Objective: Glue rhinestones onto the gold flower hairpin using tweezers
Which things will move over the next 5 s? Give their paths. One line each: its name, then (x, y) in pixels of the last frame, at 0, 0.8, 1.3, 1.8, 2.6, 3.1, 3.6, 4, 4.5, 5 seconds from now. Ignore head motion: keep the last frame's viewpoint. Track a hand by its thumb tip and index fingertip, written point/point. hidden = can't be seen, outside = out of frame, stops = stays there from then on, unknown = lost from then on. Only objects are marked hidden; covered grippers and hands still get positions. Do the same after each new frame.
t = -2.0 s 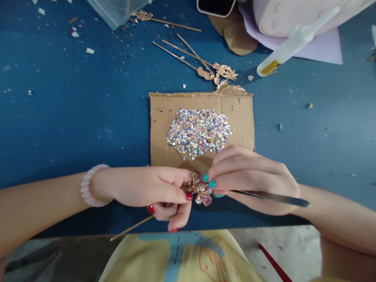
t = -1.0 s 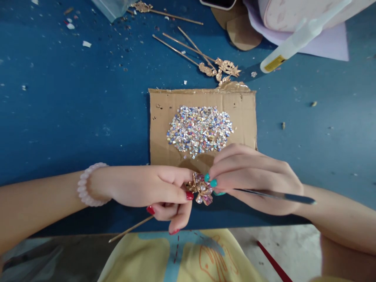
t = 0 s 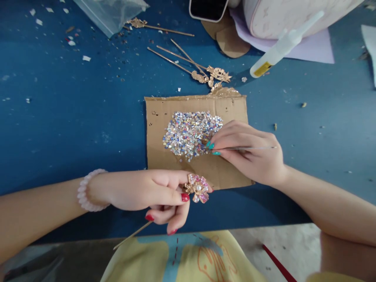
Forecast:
metal tweezers: (238, 148) (233, 150) (232, 149) (231, 148) (230, 146) (231, 148) (236, 164) (231, 173) (229, 171) (239, 167)
left hand: (191, 201)/(200, 203) (194, 195)/(204, 201) (194, 198)/(206, 199) (195, 196)/(200, 200) (192, 199)/(206, 201) (195, 199)/(204, 201) (194, 207)/(213, 207) (195, 205)/(209, 208) (194, 204)/(211, 206) (194, 201)/(205, 203)
right hand: (215, 146)/(211, 154) (211, 148)/(207, 156) (210, 149)/(206, 155) (209, 148)/(205, 154) (209, 147)/(205, 153) (209, 147)/(205, 155) (211, 161)/(209, 168) (208, 171)/(206, 173) (208, 171)/(205, 174) (215, 167)/(211, 171)

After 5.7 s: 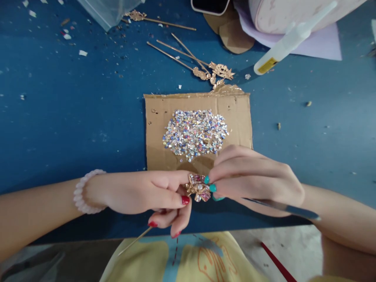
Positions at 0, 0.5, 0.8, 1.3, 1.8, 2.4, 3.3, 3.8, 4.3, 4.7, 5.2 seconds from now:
metal tweezers: (263, 203) (265, 204) (262, 203) (262, 204) (268, 179) (238, 162) (239, 162) (234, 148) stops
left hand: (191, 201)/(201, 206) (192, 202)/(203, 205) (193, 200)/(201, 204) (192, 200)/(200, 205) (197, 200)/(200, 203) (193, 202)/(198, 205) (194, 202)/(196, 206) (195, 203)/(207, 204) (194, 203)/(211, 205) (196, 203)/(215, 202) (194, 204)/(216, 203)
right hand: (220, 190)/(214, 197) (220, 192)/(214, 195) (220, 190)/(213, 194) (220, 191)/(213, 196) (228, 177)/(221, 180) (211, 161)/(210, 165) (214, 159)/(212, 163) (209, 148)/(207, 154) stops

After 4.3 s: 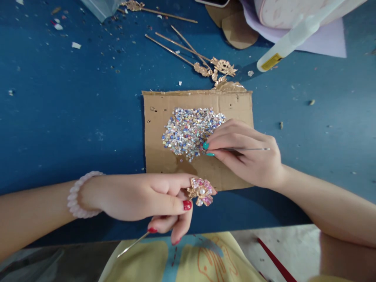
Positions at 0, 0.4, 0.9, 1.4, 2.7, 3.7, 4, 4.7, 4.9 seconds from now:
metal tweezers: (235, 149) (235, 149) (236, 148) (236, 150) (239, 164) (239, 171) (240, 171) (283, 206) (280, 207)
left hand: (195, 205)/(212, 207) (197, 205)/(216, 204) (195, 206)/(217, 205) (195, 204)/(204, 208) (194, 205)/(215, 207) (194, 205)/(217, 205) (194, 203)/(214, 206) (194, 203)/(196, 208) (194, 203)/(198, 207)
right hand: (210, 147)/(208, 154) (210, 147)/(207, 155) (211, 147)/(209, 156) (211, 148)/(207, 156) (214, 164)/(210, 170) (213, 168)/(210, 172) (212, 168)/(210, 171) (227, 190)/(221, 197) (224, 192)/(218, 198)

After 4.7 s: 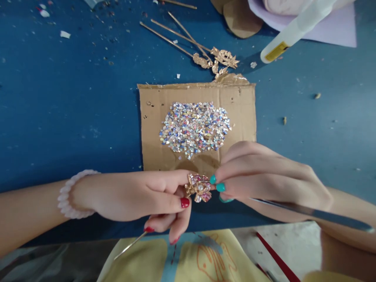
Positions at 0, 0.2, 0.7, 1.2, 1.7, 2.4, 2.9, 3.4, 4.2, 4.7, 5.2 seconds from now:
gold flower hairpin with pink rhinestones: (197, 188) (198, 188) (198, 188) (198, 188) (198, 188) (198, 188) (198, 188) (197, 188) (196, 181) stops
metal tweezers: (288, 206) (284, 207) (282, 210) (284, 215) (287, 220) (281, 210) (292, 212) (278, 195) (278, 161) (260, 147) (251, 148)
left hand: (193, 201)/(195, 207) (193, 201)/(197, 206) (193, 200)/(199, 205) (192, 201)/(201, 207) (195, 202)/(201, 206) (193, 199)/(202, 207) (196, 202)/(201, 206) (194, 201)/(203, 205) (192, 199)/(216, 193) (192, 198)/(215, 187) (191, 197)/(218, 186)

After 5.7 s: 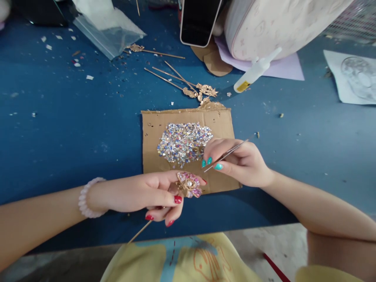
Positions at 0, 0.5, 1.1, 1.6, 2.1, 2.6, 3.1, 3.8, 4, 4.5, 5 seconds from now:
gold flower hairpin with pink rhinestones: (188, 185) (185, 186) (184, 177) (183, 176) (183, 175) (183, 175) (183, 176) (183, 175) (183, 175) (181, 171) (179, 169)
metal tweezers: (226, 154) (229, 154) (237, 152) (242, 154) (241, 152) (243, 153) (243, 153) (243, 149) (242, 149) (246, 156) (242, 159)
left hand: (183, 200)/(208, 181) (179, 203)/(205, 173) (183, 193)/(202, 169) (182, 191)/(198, 167) (181, 190)/(198, 167) (182, 190)/(199, 169) (180, 189)/(199, 170) (180, 186)/(199, 170) (180, 188)/(198, 171) (179, 185)/(197, 167) (176, 183)/(195, 168)
right hand: (214, 168)/(211, 165) (213, 168)/(210, 166) (217, 163)/(214, 162) (219, 167)/(215, 165) (221, 164)/(217, 164) (221, 165)/(217, 164) (221, 164)/(217, 162) (220, 162)/(216, 160) (220, 161)/(216, 160) (217, 167)/(214, 167) (218, 166)/(212, 169)

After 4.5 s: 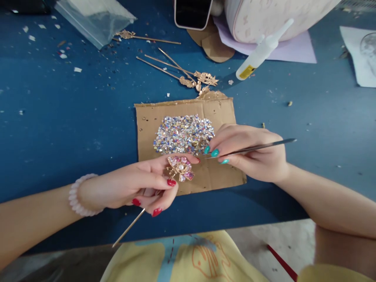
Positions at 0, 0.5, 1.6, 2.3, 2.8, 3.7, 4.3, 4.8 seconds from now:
left hand: (176, 182)/(197, 162) (174, 180)/(194, 163) (172, 179)/(189, 164) (172, 179)/(189, 166) (175, 179)/(190, 164) (175, 180)/(195, 163) stops

